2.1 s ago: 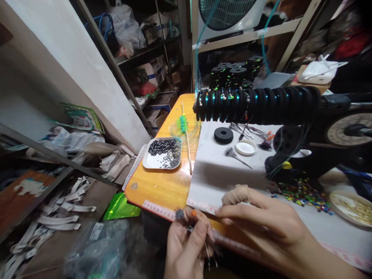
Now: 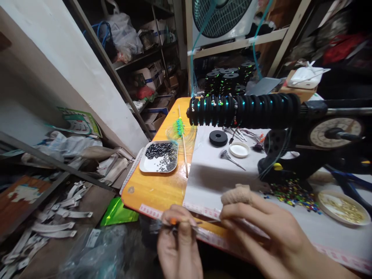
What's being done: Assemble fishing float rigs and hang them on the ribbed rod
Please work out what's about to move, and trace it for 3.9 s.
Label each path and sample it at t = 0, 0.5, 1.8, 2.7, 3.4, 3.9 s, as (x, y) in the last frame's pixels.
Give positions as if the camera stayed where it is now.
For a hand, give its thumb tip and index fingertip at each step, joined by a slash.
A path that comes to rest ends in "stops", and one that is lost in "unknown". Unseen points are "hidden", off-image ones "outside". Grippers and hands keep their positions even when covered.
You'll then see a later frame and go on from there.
gray stopper bundle on wires: (156, 226) (189, 214) (145, 197) (190, 214) (199, 215) (131, 225)
orange stopper bundle on wires: (179, 224) (206, 218) (166, 193) stops
left hand: (184, 218)/(184, 228) (213, 218)/(210, 224) (150, 195)/(155, 197) (204, 218)/(205, 232) (209, 216)/(210, 224) (154, 215)/(155, 221)
right hand: (233, 219)/(227, 226) (231, 230)/(221, 234) (229, 213)/(222, 219) (226, 216)/(218, 221) (224, 222)/(213, 217) (237, 215)/(228, 221)

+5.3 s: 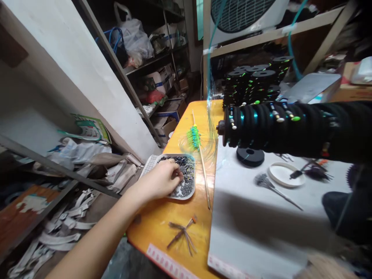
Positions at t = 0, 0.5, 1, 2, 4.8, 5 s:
gray stopper bundle on wires: hidden hidden (206, 254) outside hidden outside
left hand: (179, 177)/(181, 183) (172, 180)/(173, 180) outside/(242, 277) outside unknown

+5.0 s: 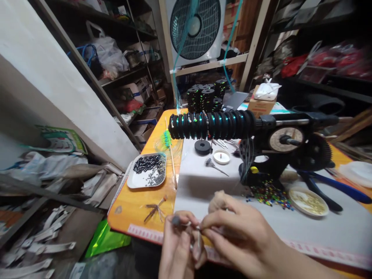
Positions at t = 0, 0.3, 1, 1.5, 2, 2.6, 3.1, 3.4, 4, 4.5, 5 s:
gray stopper bundle on wires: (177, 222) (194, 227) (181, 224) (185, 224) (166, 246) (153, 199) (172, 229) (191, 236) (173, 237) (177, 238) (186, 241)
orange stopper bundle on wires: (156, 208) (156, 208) (156, 208) (156, 208) (156, 208) (160, 207) (186, 225) (205, 231) (191, 237) (195, 239) (203, 237)
left hand: (184, 228)/(186, 224) (202, 228)/(206, 235) (190, 229)/(195, 244) (192, 230)/(200, 241) (179, 238)/(184, 244) (162, 207)/(155, 208) (180, 217)/(183, 230) (203, 223)/(201, 230) (193, 230)/(190, 238) (194, 231)/(193, 241) (200, 229)/(200, 237)
right hand: (209, 226)/(202, 233) (206, 220)/(201, 228) (209, 213)/(208, 225) (210, 219)/(207, 234) (217, 231)/(206, 238) (213, 223)/(212, 235) (205, 225)/(202, 231) (208, 219)/(202, 225) (212, 221)/(206, 229) (211, 225)/(205, 235) (208, 233)/(201, 233)

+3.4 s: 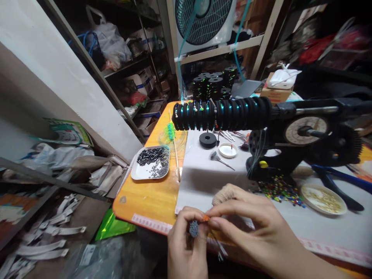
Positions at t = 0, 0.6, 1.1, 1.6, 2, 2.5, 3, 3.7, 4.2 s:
gray stopper bundle on wires: (194, 229) (176, 229) (179, 229) (189, 233) (153, 221) (143, 197) (201, 218) (179, 220) (185, 238)
orange stopper bundle on wires: (208, 224) (194, 229) (198, 231) (207, 230) (166, 222) (160, 203) stops
left hand: (207, 217)/(204, 223) (196, 223)/(193, 231) (198, 224)/(195, 233) (204, 222)/(203, 230) (167, 224)/(169, 226) (150, 202)/(145, 192) (206, 220)/(207, 232) (190, 220)/(193, 231) (188, 231)/(191, 237)
right hand: (213, 213)/(206, 219) (217, 215)/(210, 223) (215, 219)/(209, 229) (212, 226)/(205, 227) (225, 215)/(219, 225) (219, 211)/(222, 222) (215, 215)/(208, 221) (217, 216)/(210, 224) (215, 221)/(211, 230)

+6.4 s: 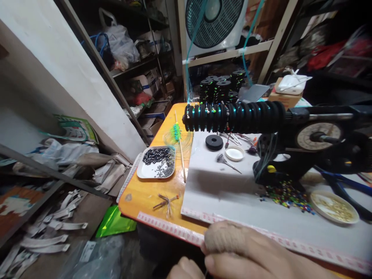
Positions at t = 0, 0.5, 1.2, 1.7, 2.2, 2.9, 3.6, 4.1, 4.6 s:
gray stopper bundle on wires: hidden hidden (201, 220) (214, 225) (204, 220) (193, 219) (167, 244) hidden hidden

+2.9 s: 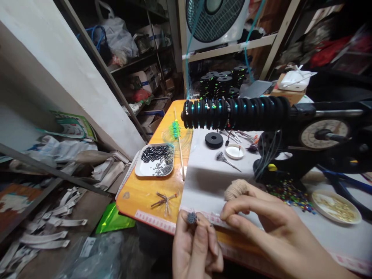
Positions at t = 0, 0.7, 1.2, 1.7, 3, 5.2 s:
gray stopper bundle on wires: (192, 219) (163, 245) hidden hidden (187, 203) hidden
left hand: (200, 222)/(204, 235) (172, 244)/(179, 243) (153, 158)/(156, 159) (157, 163)/(160, 164) (212, 216)/(209, 214) unknown
right hand: (225, 212)/(223, 226) (235, 226)/(224, 228) unknown

